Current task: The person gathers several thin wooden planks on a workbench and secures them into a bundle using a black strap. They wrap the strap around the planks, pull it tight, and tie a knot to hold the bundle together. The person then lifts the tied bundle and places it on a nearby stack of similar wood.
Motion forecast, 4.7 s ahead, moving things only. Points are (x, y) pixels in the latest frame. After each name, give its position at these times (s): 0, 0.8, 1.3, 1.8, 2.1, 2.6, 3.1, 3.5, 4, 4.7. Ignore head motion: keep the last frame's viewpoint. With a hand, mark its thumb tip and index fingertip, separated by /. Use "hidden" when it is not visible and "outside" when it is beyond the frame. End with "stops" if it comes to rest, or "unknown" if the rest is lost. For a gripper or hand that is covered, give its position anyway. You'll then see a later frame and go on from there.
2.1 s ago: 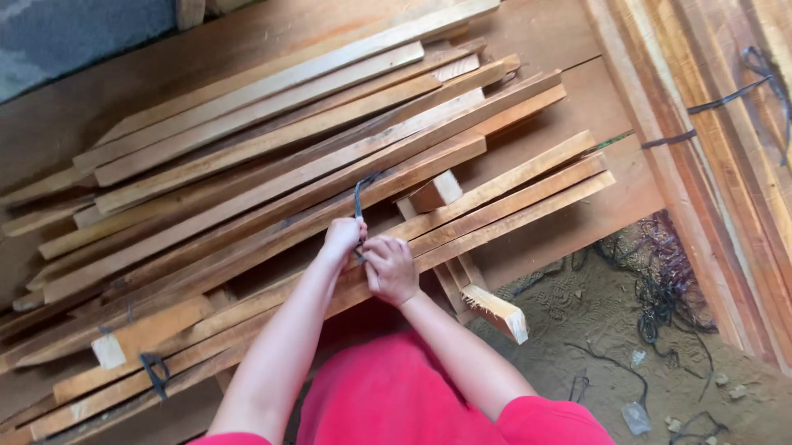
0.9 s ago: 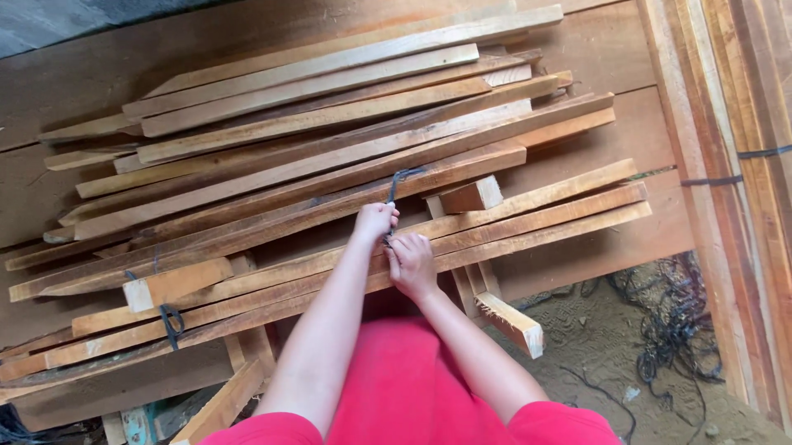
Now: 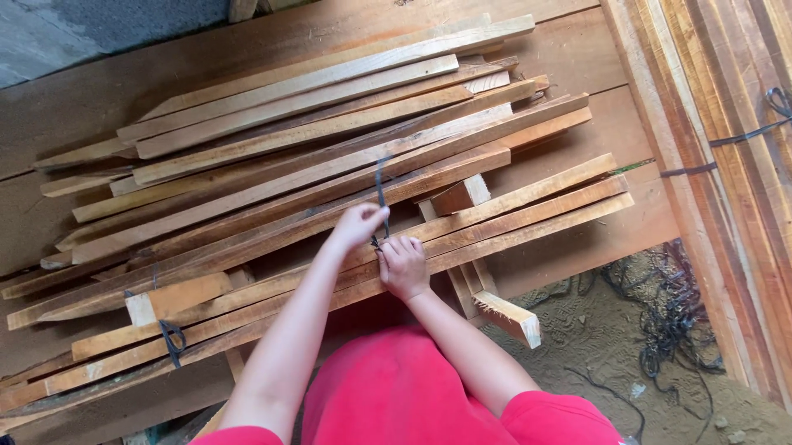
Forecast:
black strap: (384, 213) (380, 221) (382, 219) (379, 219) (379, 219) (378, 215) (385, 230) stops
left hand: (388, 214)/(383, 215) (384, 217)/(390, 229) (386, 218)/(391, 229) (383, 216)/(390, 226) (386, 216)/(390, 230) (384, 212)/(391, 223) stops
right hand: (376, 250)/(382, 253) (373, 250)/(382, 255) (371, 249)/(382, 256) (373, 249)/(381, 254) (373, 248)/(382, 253) (377, 248)/(380, 254) (390, 250)/(389, 245) (378, 261)/(402, 263) (401, 249)/(400, 254) (387, 259)/(390, 265)

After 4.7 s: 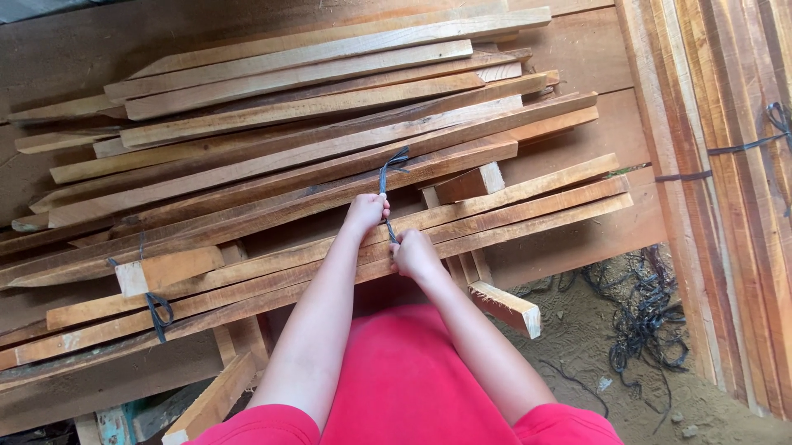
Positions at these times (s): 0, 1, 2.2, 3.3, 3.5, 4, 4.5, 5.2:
black strap: (387, 224) (386, 213) (386, 215) (390, 210) (396, 208) (394, 208) (401, 214) (399, 219)
left hand: (385, 198)/(391, 210) (386, 198)/(392, 212) (383, 200)/(391, 213) (379, 220)/(388, 212) (384, 219)/(390, 214) (388, 219)/(391, 215) stops
right hand: (389, 248)/(391, 254) (386, 230)/(392, 247) (390, 242)/(392, 258) (388, 215)/(384, 226) (393, 210)/(388, 210) (391, 221)/(385, 215) (396, 219)/(392, 218) (389, 227)/(398, 231)

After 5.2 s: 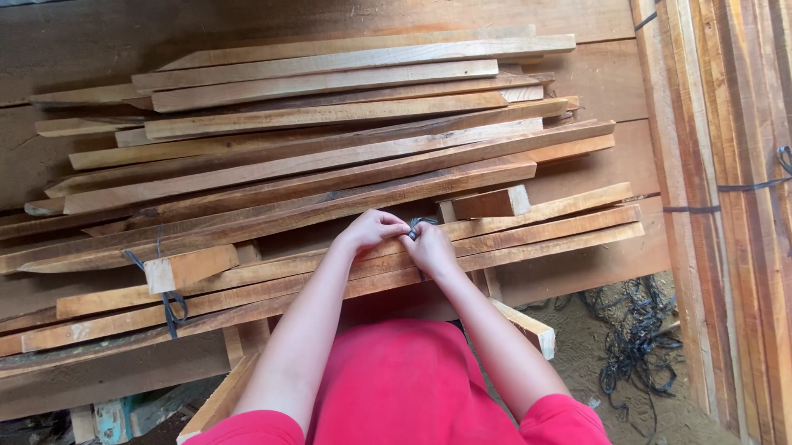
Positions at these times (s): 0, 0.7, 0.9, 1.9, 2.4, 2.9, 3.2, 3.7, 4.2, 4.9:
bundle of thin wooden planks: (348, 269) (348, 269) (348, 269) (348, 269) (347, 279) (342, 274) (340, 276) (351, 293) (362, 304) (370, 302)
black strap: (413, 231) (411, 240) (410, 243) (405, 237) (408, 249) (421, 229) (421, 232) (437, 265) (441, 298) hidden
left hand: (407, 232)/(408, 229) (405, 228)/(406, 227) (403, 228)/(404, 227) (404, 220)/(401, 222) (381, 227)/(377, 217) (365, 301)/(335, 264) (360, 299)/(337, 264) (343, 306)/(327, 266) (339, 328)/(337, 283) (339, 327)/(327, 283)
right hand: (404, 239)/(412, 243) (417, 255)/(425, 263) (417, 262)/(426, 270) (410, 254)/(416, 267) (408, 244)/(418, 250) (359, 257)/(371, 250) (347, 268)/(370, 246) (357, 308)/(374, 262) (374, 333)/(370, 283) (380, 322)/(389, 280)

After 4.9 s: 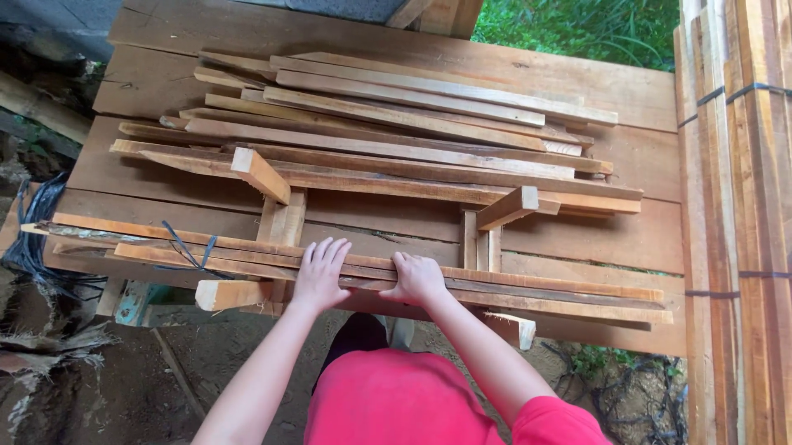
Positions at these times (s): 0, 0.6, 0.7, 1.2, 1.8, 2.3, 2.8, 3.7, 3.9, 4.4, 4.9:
bundle of thin wooden planks: (377, 277) (354, 276) (356, 275) (357, 278) (363, 239) (362, 242) (357, 242) (354, 241) (360, 243) (354, 275) (353, 285)
black strap: hidden hidden hidden (438, 291) (433, 235) (429, 249) (425, 263) (427, 263) (433, 235) (432, 275) (425, 300)
left hand: (344, 291)/(347, 244) (313, 252)/(316, 276) (315, 257)/(317, 279) (311, 254)/(321, 280) (319, 227)/(333, 247) (312, 221)/(332, 246) (298, 214)/(315, 248) (294, 220)/(318, 247) (293, 230)/(319, 255) (315, 262)/(321, 280) (277, 263)/(302, 275)
right hand: (381, 295)/(399, 264) (381, 298)/(396, 264) (379, 282)/(397, 268) (375, 282)/(389, 272) (377, 270)/(389, 218) (368, 234)/(388, 234) (357, 217)/(385, 236) (353, 237)/(374, 232) (356, 244)/(376, 227) (354, 288)/(370, 261) (354, 266)/(380, 274)

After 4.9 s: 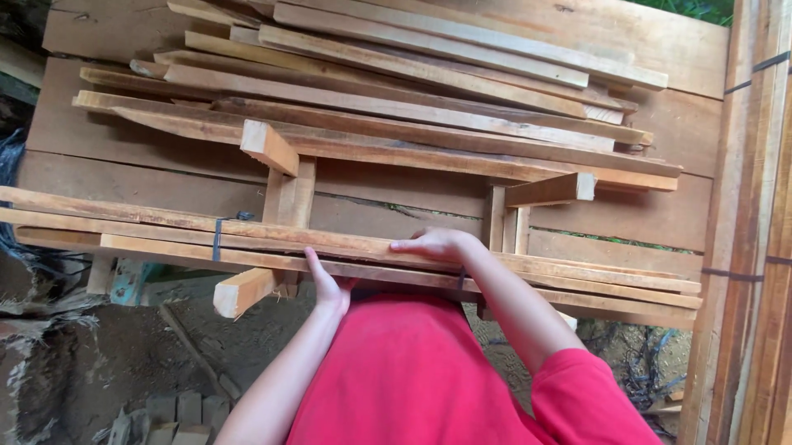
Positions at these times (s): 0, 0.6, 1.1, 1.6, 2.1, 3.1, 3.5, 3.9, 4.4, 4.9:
bundle of thin wooden planks: (384, 263) (386, 261) (391, 242) (390, 239) (391, 236) (370, 235) (382, 231) (389, 240) (406, 237) (494, 288)
black strap: (462, 281) (465, 265) (468, 238) (462, 229) (474, 240) (471, 220) (454, 225) (461, 231) (484, 231) (613, 299)
left hand: (301, 243)/(323, 249) (323, 235)/(330, 255) (319, 211)/(328, 248) (317, 214)/(342, 226) (294, 216)/(322, 240) (264, 212)/(309, 227) (275, 231)/(294, 261) (289, 226)/(307, 255) (288, 205)/(305, 247) (338, 292)/(353, 261)
right hand: (389, 248)/(410, 250) (427, 243)/(450, 254) (429, 221)/(457, 232) (440, 234)/(455, 223) (397, 223)/(418, 223) (308, 193)/(338, 209) (395, 186)/(397, 181) (447, 242)/(460, 230) (467, 245)/(480, 234) (593, 320)/(614, 285)

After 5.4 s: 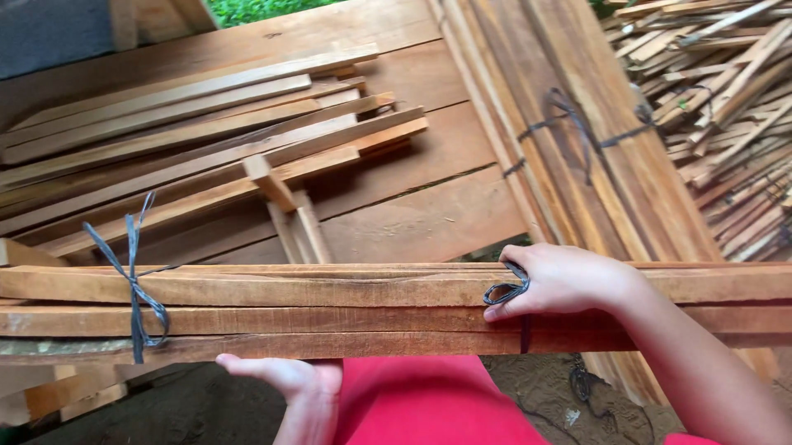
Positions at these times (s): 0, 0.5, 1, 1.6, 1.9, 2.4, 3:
bundle of thin wooden planks: (390, 311) (531, 319) (585, 199) (601, 118) (639, 85) (588, 97) (597, 99)
black strap: (512, 293) (659, 378) (662, 296) (630, 202) (664, 162) (609, 158) (611, 163)
left hand: (226, 360)/(262, 324) (410, 282)/(376, 266) (550, 67)/(521, 89) outside/(562, 24) outside (576, 25)/(540, 12) (579, 23)/(538, 21)
right hand: (495, 325)/(520, 283) (623, 391)/(626, 355) (626, 292)/(612, 296) (631, 184)/(604, 209) (682, 143)/(644, 170) (635, 135)/(614, 163) (603, 179)/(650, 158)

